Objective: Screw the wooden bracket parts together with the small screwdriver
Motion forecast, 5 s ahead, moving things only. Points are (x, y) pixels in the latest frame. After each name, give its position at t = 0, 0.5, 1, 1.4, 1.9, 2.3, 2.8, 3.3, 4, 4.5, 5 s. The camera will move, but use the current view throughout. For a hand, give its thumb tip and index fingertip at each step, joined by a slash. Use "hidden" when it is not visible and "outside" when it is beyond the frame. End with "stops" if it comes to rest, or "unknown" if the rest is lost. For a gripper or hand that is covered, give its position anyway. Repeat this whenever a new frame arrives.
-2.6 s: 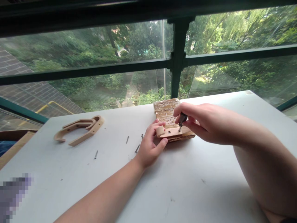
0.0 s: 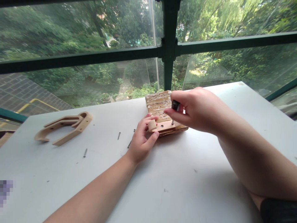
small black screwdriver: (175, 108) (172, 116) (171, 110) (173, 110) (172, 112) (173, 111) (174, 112) (173, 110) (170, 107) (178, 110) (174, 112)
right hand: (168, 111)/(177, 111) (173, 121)/(169, 121) (173, 117)/(169, 113) (168, 115)/(172, 111) (175, 117)/(168, 116) (180, 113)/(166, 111) (182, 113)/(166, 109) (178, 116)/(175, 113) (172, 113)/(164, 106) (173, 113)/(176, 111) (173, 113)/(167, 112)

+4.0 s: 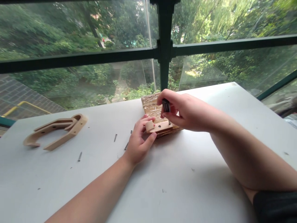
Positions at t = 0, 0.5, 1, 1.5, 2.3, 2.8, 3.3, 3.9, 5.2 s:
small black screwdriver: (167, 108) (174, 110) (170, 113) (179, 112) (170, 112) (166, 114) (164, 114) (165, 111) (172, 110)
right hand: (169, 114)/(161, 106) (170, 113)/(173, 112) (170, 113)/(163, 113) (173, 115)/(179, 118) (166, 117)/(164, 118) (169, 122)/(158, 114) (164, 120)/(166, 117) (166, 116)/(151, 106) (169, 112)/(169, 112)

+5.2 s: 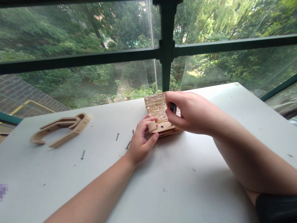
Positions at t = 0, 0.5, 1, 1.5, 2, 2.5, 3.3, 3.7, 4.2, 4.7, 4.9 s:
small black screwdriver: (173, 110) (173, 110) (175, 111) (171, 118) (169, 115) (174, 112) (171, 115) (171, 114) (175, 110) (170, 114) (169, 114)
right hand: (171, 112)/(171, 112) (178, 113)/(170, 112) (171, 116)/(175, 115) (164, 122)/(162, 124) (174, 120)/(169, 121) (169, 119)/(173, 115) (172, 122)/(164, 120) (171, 121)/(172, 118) (169, 115)/(174, 114) (176, 122)/(167, 119) (175, 120)/(168, 119)

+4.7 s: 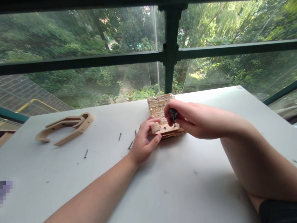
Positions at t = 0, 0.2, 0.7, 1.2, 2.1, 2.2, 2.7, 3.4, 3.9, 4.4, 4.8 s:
small black screwdriver: (173, 115) (172, 115) (176, 119) (178, 115) (179, 113) (179, 113) (181, 112) (178, 113) stops
right hand: (179, 124)/(170, 121) (178, 122)/(171, 120) (175, 126)/(177, 121) (173, 122)/(178, 118) (183, 117)/(176, 115) (180, 118)/(179, 116) (175, 118)/(182, 115) (184, 117)/(176, 116) (177, 119)/(180, 114) (183, 122)/(174, 120) (180, 120)/(179, 120)

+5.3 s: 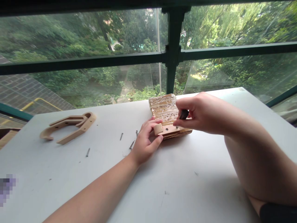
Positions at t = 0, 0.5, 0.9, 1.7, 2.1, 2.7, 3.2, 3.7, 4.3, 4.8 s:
small black screwdriver: (183, 115) (178, 116) (178, 116) (184, 114) (180, 117) (181, 118) (183, 114) (174, 117) (175, 116) (196, 153)
wooden hook bracket: (167, 129) (167, 128) (167, 128) (167, 129) (167, 128) (167, 129) (167, 129) (167, 129) (168, 130) (181, 173)
metal screw: (177, 127) (177, 127) (177, 126) (177, 127) (177, 127) (177, 127) (177, 127) (177, 127) (178, 131) (194, 180)
left hand: (162, 137)/(162, 129) (162, 136)/(161, 128) (162, 137)/(161, 128) (162, 137)/(162, 129) (162, 137)/(162, 127) (162, 137)/(162, 128) (162, 137)/(162, 128) (162, 137)/(162, 126) (163, 137)/(163, 126) (175, 181)/(174, 159)
right hand: (175, 122)/(189, 118) (172, 121)/(172, 122) (185, 118)/(170, 117) (177, 119)/(184, 117) (181, 123)/(173, 122) (181, 123)/(182, 120) (175, 121)/(177, 116) (182, 123)/(173, 121) (180, 122)/(173, 118) (189, 165)/(195, 153)

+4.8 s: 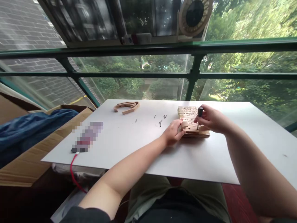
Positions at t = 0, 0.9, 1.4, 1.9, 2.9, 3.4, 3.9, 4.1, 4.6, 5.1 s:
small black screwdriver: (200, 115) (207, 139) (202, 141) (194, 135) (211, 145) (201, 142) (203, 146) (206, 150) (200, 142) (196, 140)
wooden hook bracket: (191, 128) (187, 150) (187, 151) (191, 153) (200, 148) (198, 148) stops
rough wooden block: (192, 121) (190, 143) (190, 144) (201, 162) stops
metal screw: (197, 129) (198, 156) (198, 157) (199, 158) (202, 160) (202, 159) (203, 161) (204, 163) (199, 154) (197, 151)
left hand: (187, 132)/(187, 125) (180, 153)/(181, 142) (180, 153)/(181, 142) (206, 144)/(197, 131) (215, 145)/(216, 135) (210, 144)/(202, 134) (211, 147)/(205, 136) (216, 150)/(210, 140) (206, 140)/(202, 139) (201, 138)/(197, 137)
right hand: (195, 121)/(199, 116) (200, 149)/(203, 141) (196, 150)/(203, 144) (191, 146)/(193, 144) (216, 146)/(205, 144) (213, 149)/(204, 144) stops

